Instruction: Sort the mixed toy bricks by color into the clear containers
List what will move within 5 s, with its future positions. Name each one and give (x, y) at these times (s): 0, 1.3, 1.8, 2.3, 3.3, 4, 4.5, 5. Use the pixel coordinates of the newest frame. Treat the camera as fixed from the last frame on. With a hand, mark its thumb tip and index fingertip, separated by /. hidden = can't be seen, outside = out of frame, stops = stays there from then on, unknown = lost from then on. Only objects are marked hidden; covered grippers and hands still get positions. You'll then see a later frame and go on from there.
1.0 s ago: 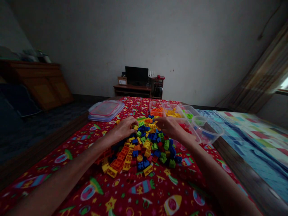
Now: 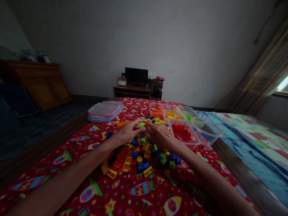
long green brick: hidden hidden hidden hidden (144, 128) (165, 115) (191, 105) (187, 115)
left hand: (146, 130)/(147, 122) (136, 130)/(140, 125) (138, 131)/(138, 127) (138, 130)/(140, 126) (143, 129)/(140, 123) (135, 124)/(136, 124) (133, 126)/(132, 126) (131, 128)/(133, 125)
right hand: (146, 134)/(143, 126) (175, 111)/(172, 109) (165, 130)/(162, 132) (164, 129)/(162, 131) (152, 130)/(150, 122) (168, 118)/(166, 115) (193, 108)/(194, 106) (183, 103)/(181, 103)

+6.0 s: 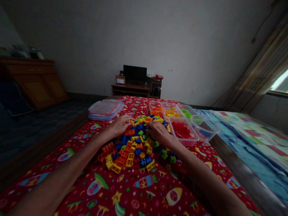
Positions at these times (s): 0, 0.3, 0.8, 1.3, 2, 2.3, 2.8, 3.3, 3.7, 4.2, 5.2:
blue brick: hidden hidden (156, 130) (196, 112) hidden hidden hidden hidden hidden hidden hidden
small blue brick: hidden hidden hidden hidden hidden hidden hidden (156, 129) (168, 116) (202, 122) hidden
left hand: (131, 123)/(135, 122) (133, 126)/(136, 125) (134, 127)/(136, 128) (134, 127)/(137, 129) (156, 164)/(163, 152) (157, 157)/(160, 153) (145, 137)/(146, 138) (135, 131)/(139, 132) (135, 132)/(139, 133) (135, 130)/(139, 131) (134, 141)/(141, 138)
right hand: (150, 130)/(147, 130) (158, 126)/(155, 126) (156, 134)/(156, 133) (199, 113)/(198, 114) (160, 128)/(160, 132) (160, 134)/(157, 133) (158, 134)/(156, 133) (157, 133)/(156, 131) (171, 120)/(168, 118) (205, 117)/(203, 116) (147, 143)/(142, 142)

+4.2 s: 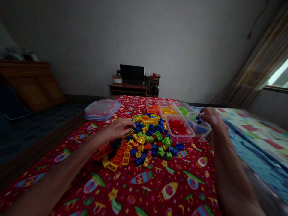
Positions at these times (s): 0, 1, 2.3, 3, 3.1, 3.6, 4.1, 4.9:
left hand: (131, 128)/(135, 130) (130, 140)/(137, 136) (136, 135)/(137, 138) (136, 135)/(137, 138) (135, 135)/(136, 138) (126, 139)/(132, 138) (125, 135)/(129, 136) (131, 125)/(134, 122)
right hand: (200, 114)/(199, 113) (143, 141)/(138, 140) (159, 116)/(160, 119) (164, 108)/(162, 112) (158, 112)/(156, 115) (143, 133)/(139, 134) (148, 128)/(146, 129) (148, 124)/(148, 127)

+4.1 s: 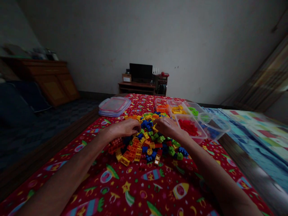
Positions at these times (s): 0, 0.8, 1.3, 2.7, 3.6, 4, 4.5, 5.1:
blue brick: hidden (141, 119) (143, 120) (207, 105) hidden hidden hidden hidden
left hand: (136, 131)/(140, 133) (142, 122)/(145, 120) (147, 123)/(147, 121) (148, 117)/(149, 117) (146, 127)/(150, 119) (145, 127)/(147, 124) (147, 123)/(147, 120) (148, 130)/(150, 129)
right hand: (159, 126)/(156, 127) (159, 123)/(158, 126) (157, 122)/(156, 123) (205, 107)/(204, 105) (154, 126)/(148, 122) (154, 130)/(150, 128) (157, 127)/(153, 122) (159, 123)/(153, 120)

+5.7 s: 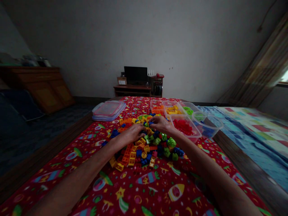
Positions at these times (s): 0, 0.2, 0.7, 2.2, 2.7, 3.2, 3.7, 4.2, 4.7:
left hand: (144, 134)/(147, 131) (143, 128)/(145, 127) (146, 121)/(147, 125) (128, 121)/(128, 122) (136, 118)/(137, 118) (143, 120)/(145, 117) (138, 132)/(143, 128) (140, 125)/(142, 124) (152, 129)/(149, 127)
right hand: (151, 127)/(146, 123) (152, 127)/(147, 124) (147, 126)/(144, 125) (174, 111)/(173, 112) (161, 121)/(160, 124) (157, 127)/(150, 124) (154, 127)/(147, 123) (159, 112)/(156, 110) (155, 112)/(150, 113)

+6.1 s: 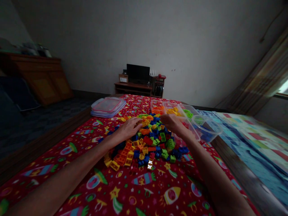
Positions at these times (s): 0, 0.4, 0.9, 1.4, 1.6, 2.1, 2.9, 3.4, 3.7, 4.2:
orange brick: (145, 131) (145, 130) (150, 127) (156, 119) (160, 103) hidden hidden hidden hidden hidden
left hand: (142, 123)/(143, 121) (142, 133)/(145, 130) (140, 130)/(141, 129) (142, 129)/(141, 130) (141, 129)/(142, 130) (138, 123)/(141, 125) (128, 128)/(134, 126) (126, 126)/(133, 124) (136, 121)/(140, 117) (138, 126)/(143, 122)
right hand: (164, 122)/(162, 125) (152, 130)/(149, 130) (152, 126)/(151, 127) (157, 119)/(159, 123) (161, 104)/(161, 109) (150, 122)/(148, 126) (140, 137)/(135, 129) (156, 123)/(154, 125) (157, 127)/(155, 125) (158, 123)/(158, 121)

